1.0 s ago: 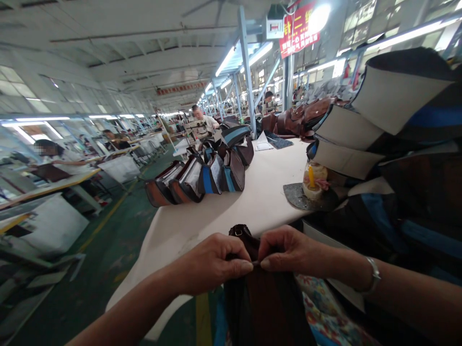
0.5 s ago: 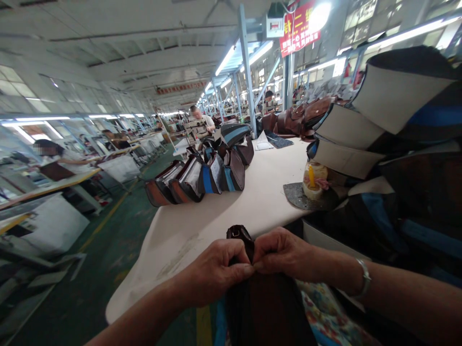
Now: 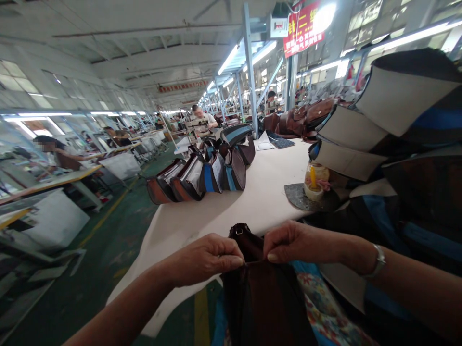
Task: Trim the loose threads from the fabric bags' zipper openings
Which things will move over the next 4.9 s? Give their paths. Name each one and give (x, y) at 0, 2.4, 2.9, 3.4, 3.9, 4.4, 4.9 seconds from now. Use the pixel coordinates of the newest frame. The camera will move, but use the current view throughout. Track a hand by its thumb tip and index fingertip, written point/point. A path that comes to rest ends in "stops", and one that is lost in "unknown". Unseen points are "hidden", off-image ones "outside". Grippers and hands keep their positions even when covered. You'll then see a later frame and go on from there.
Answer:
dark bag with brown and blue panels: (263, 298) (246, 217) (238, 227) (232, 234) (279, 245) (290, 247) (290, 253)
left hand: (246, 262)/(238, 273) (236, 247)/(217, 239) unknown
right hand: (269, 264)/(272, 266) (257, 215)/(242, 201) unknown

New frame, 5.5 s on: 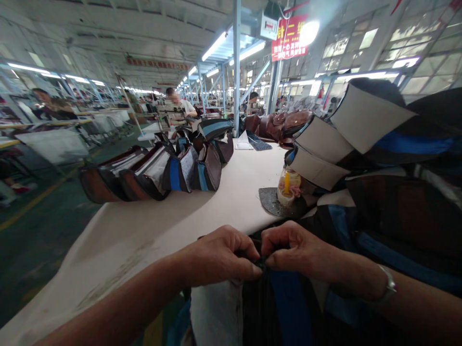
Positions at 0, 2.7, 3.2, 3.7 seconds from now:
dark bag with brown and blue panels: (261, 302) hidden (236, 321) outside

